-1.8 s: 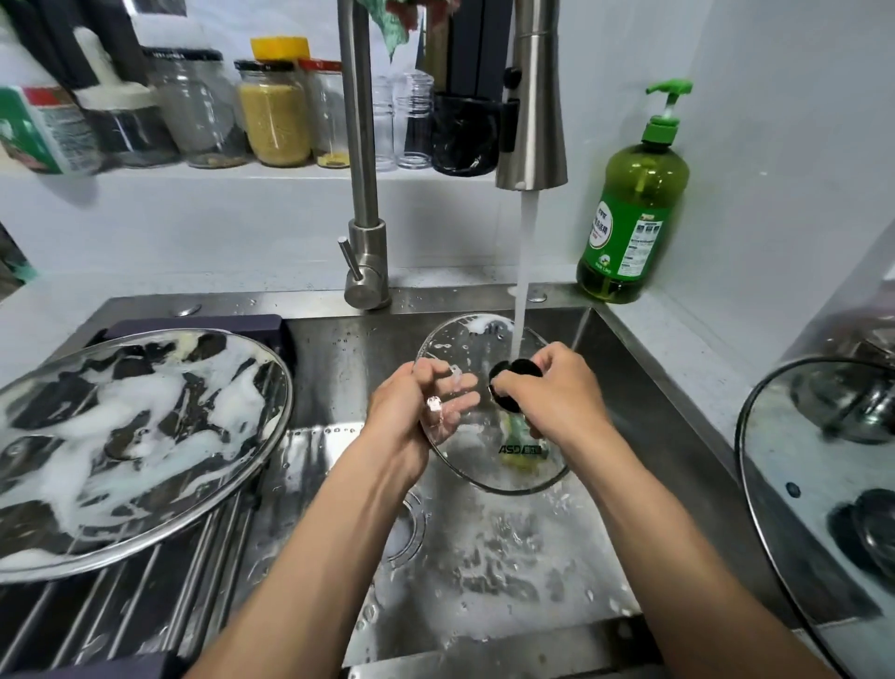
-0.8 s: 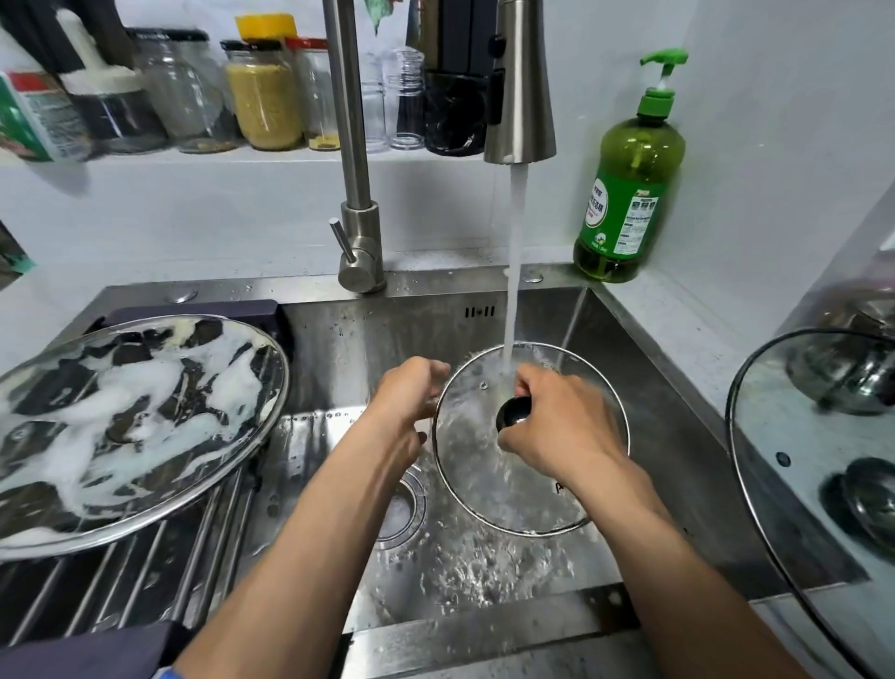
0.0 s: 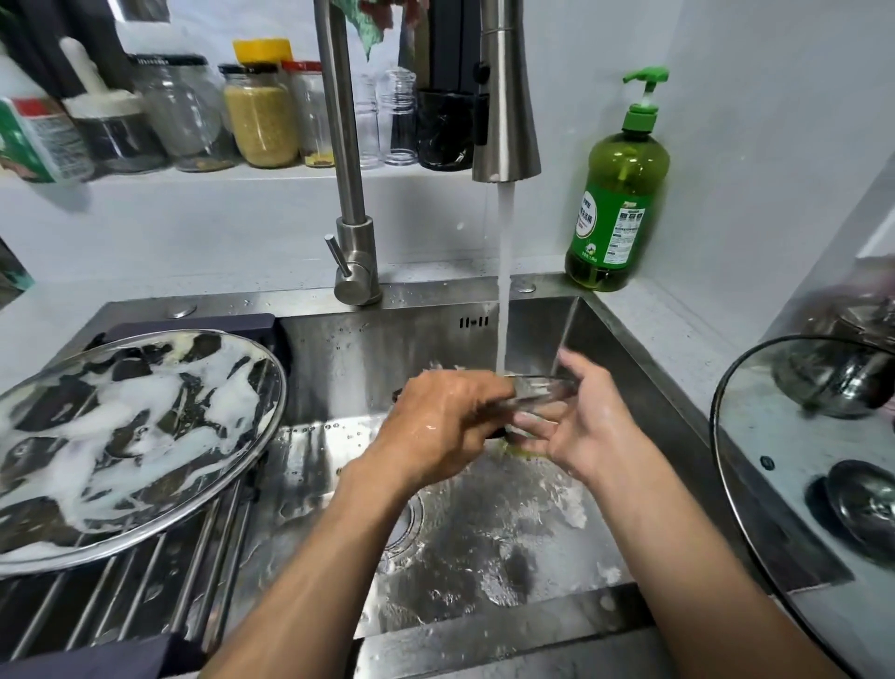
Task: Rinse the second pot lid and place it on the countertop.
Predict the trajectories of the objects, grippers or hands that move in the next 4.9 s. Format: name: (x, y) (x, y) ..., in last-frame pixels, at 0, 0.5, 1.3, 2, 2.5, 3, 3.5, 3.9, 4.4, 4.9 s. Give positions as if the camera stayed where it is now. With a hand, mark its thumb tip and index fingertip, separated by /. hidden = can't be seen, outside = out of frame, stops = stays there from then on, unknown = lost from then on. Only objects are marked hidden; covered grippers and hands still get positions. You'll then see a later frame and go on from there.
small glass pot lid: (506, 396) (496, 364) (465, 368) (470, 374) (441, 372) (458, 356) (440, 363) (449, 358) (444, 370) (464, 367)
left hand: (508, 412)/(503, 413) (509, 407)/(499, 367) (415, 387)/(420, 358) (407, 382)/(405, 358) (481, 368)/(474, 337) (511, 391)/(507, 357) (413, 405)/(415, 377) (406, 392)/(400, 363) (387, 391)/(383, 360) (407, 400)/(400, 356)
right hand: (547, 357)/(522, 381) (553, 369)/(551, 342) (506, 385)/(495, 372) (510, 387)/(497, 380) (486, 378)/(473, 375) (502, 374)/(491, 364) (488, 386)/(469, 391) (485, 381)/(477, 370) (484, 391)/(494, 361) (489, 394)/(485, 379)

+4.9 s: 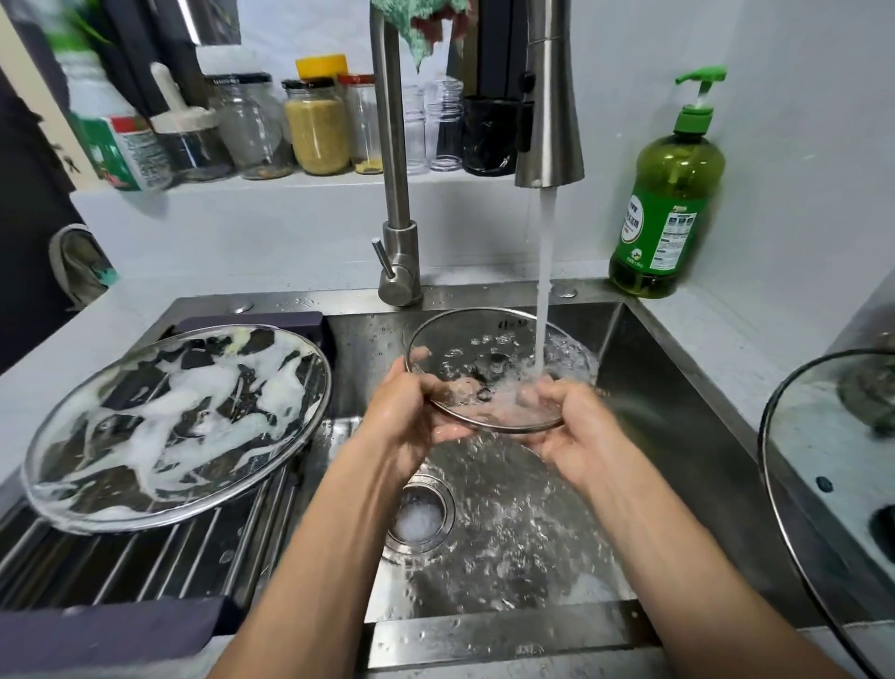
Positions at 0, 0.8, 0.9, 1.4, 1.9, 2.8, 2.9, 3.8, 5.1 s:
small glass pot lid: (501, 368) (508, 384) (510, 389) (474, 350) (534, 396) (506, 374) (511, 359) (519, 356) (459, 495)
left hand: (444, 398)/(438, 356) (533, 391)/(516, 408) (557, 417)/(530, 415) (476, 367)/(487, 359) (458, 368)/(444, 366) (491, 387)/(485, 364) (498, 392)/(511, 366) (466, 395)/(447, 357) (412, 449)/(411, 428)
right hand: (524, 396)/(521, 381) (551, 397)/(543, 392) (555, 398)/(547, 394) (492, 386)/(497, 359) (524, 383)/(542, 372) (519, 382)/(532, 377) (531, 369)/(528, 378) (567, 382)/(569, 350) (516, 391)/(534, 374)

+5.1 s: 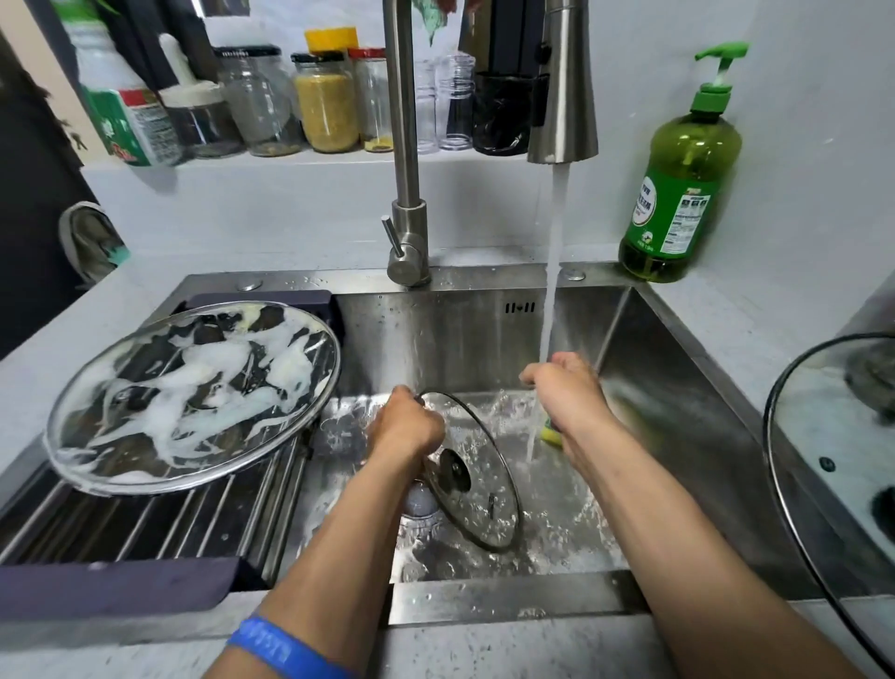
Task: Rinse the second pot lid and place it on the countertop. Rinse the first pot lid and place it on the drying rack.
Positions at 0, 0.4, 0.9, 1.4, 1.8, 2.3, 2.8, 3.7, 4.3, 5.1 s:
small glass pot lid: (464, 472) (447, 483) (429, 500) stops
large glass pot lid: (196, 393) (196, 393) (196, 393) (218, 387) (349, 323) (491, 372) (520, 377) (481, 400) (461, 394) (469, 396)
left hand: (419, 426)/(418, 406) (428, 421)/(409, 405) (253, 405)/(258, 390) (154, 468)/(161, 438) (232, 378)/(243, 355) (403, 389)/(415, 382) (464, 422)/(440, 382) (505, 416)/(484, 373) (548, 373)/(526, 335) (543, 374)/(517, 351)
right hand: (523, 372)/(541, 356) (523, 370)/(540, 358) (508, 375)/(523, 363) (510, 378)/(516, 375) (537, 340)/(513, 365) (594, 380)/(590, 360) (613, 351)/(627, 321) (586, 383)/(581, 355) (566, 377)/(574, 351) (587, 380)/(583, 354)

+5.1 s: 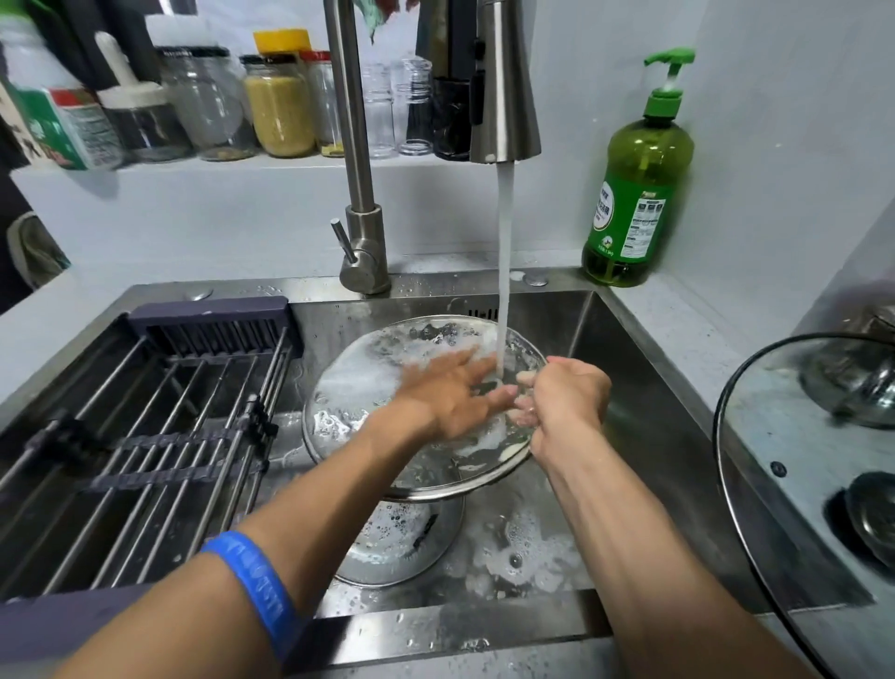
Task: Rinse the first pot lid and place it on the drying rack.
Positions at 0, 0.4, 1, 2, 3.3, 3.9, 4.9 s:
large glass pot lid: (427, 406) (476, 402) (436, 392) (461, 408) (483, 433) (504, 374) (499, 442)
left hand: (501, 382)/(478, 358) (426, 440)/(386, 401) (328, 354)/(336, 360) (455, 412)/(458, 402) (376, 366)/(381, 363) (386, 360)/(384, 347) (381, 361)/(381, 349)
right hand: (545, 386)/(541, 359) (550, 350)/(555, 313) (543, 360)/(545, 332) (549, 388)/(539, 366) (472, 394)/(494, 395) (497, 373)/(525, 358) (484, 411)/(502, 403)

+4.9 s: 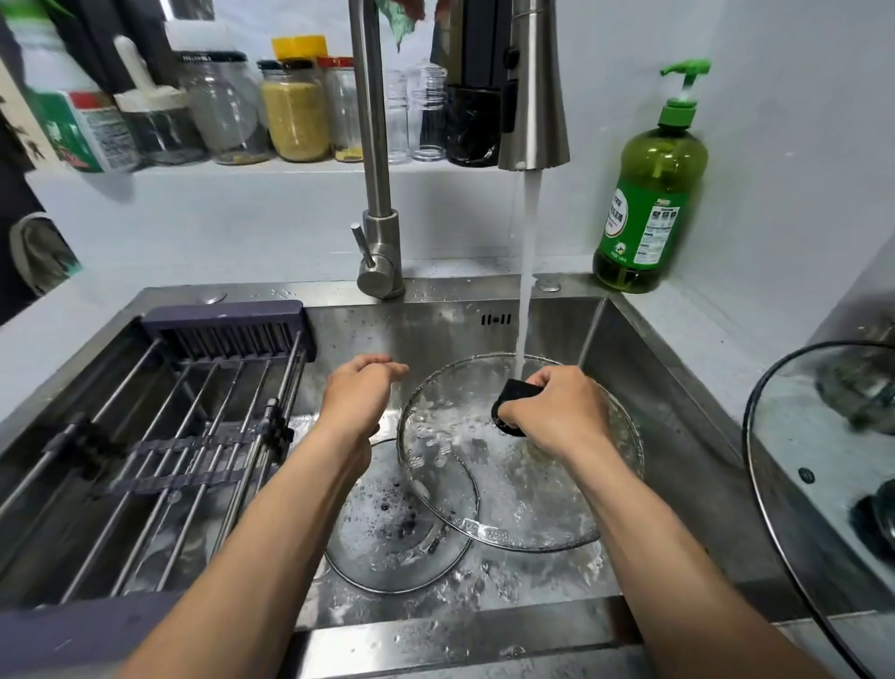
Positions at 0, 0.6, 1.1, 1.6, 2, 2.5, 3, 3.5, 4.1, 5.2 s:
large glass pot lid: (517, 448) (525, 389) (469, 381) (482, 396) (453, 386) (439, 382) (480, 390) (482, 377) (485, 381) (478, 412)
left hand: (400, 366)/(399, 354) (405, 367)/(402, 354) (452, 385)/(465, 344) (517, 461)/(533, 409) (520, 387)/(500, 345) (544, 365)/(530, 321) (430, 403)/(393, 353) (400, 356)/(423, 345) (393, 330)/(414, 327) (368, 389)/(368, 360)
right hand: (503, 417)/(520, 409) (517, 374)/(542, 361) (513, 380)/(511, 378) (563, 408)/(561, 380) (547, 378)/(536, 357) (540, 352)/(527, 353) (564, 352)/(561, 351) (582, 343)/(588, 364) (442, 404)/(457, 355) (572, 404)/(563, 405)

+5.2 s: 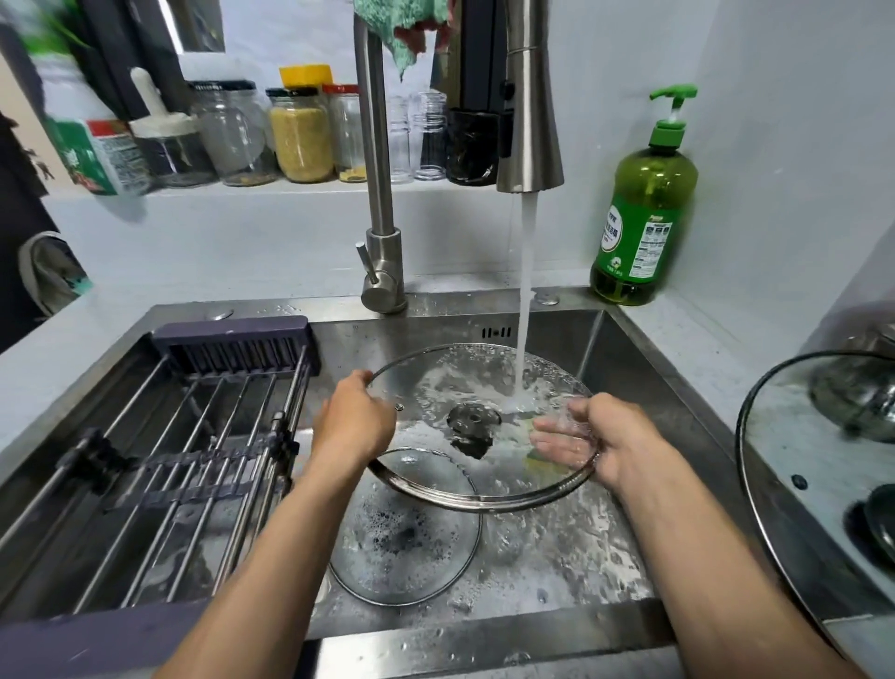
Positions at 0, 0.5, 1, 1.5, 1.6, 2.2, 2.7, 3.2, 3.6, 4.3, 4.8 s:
large glass pot lid: (480, 424) (469, 415) (464, 418) (470, 411) (470, 414) (441, 417) (474, 392) (468, 402) (463, 409) (471, 422) (477, 408)
metal faucet lever: (366, 263) (366, 263) (364, 261) (348, 274) stops
left hand: (372, 402)/(371, 374) (404, 315)/(368, 287) (371, 245)/(374, 253) (364, 329)/(361, 308) (449, 400)/(446, 374) (542, 382)/(525, 344) (463, 415)/(439, 372) (395, 401)/(379, 401) (353, 408)/(370, 386) (367, 406)/(375, 403) (386, 394)/(391, 405)
right hand: (572, 415)/(563, 416) (561, 392)/(553, 389) (558, 391)/(548, 387) (561, 390)/(555, 385) (559, 390)/(553, 384) (538, 392)/(532, 388) (567, 379)/(559, 370) (560, 364)/(550, 363) (555, 383)/(552, 391) (584, 410)/(572, 401) (582, 381)/(571, 357)

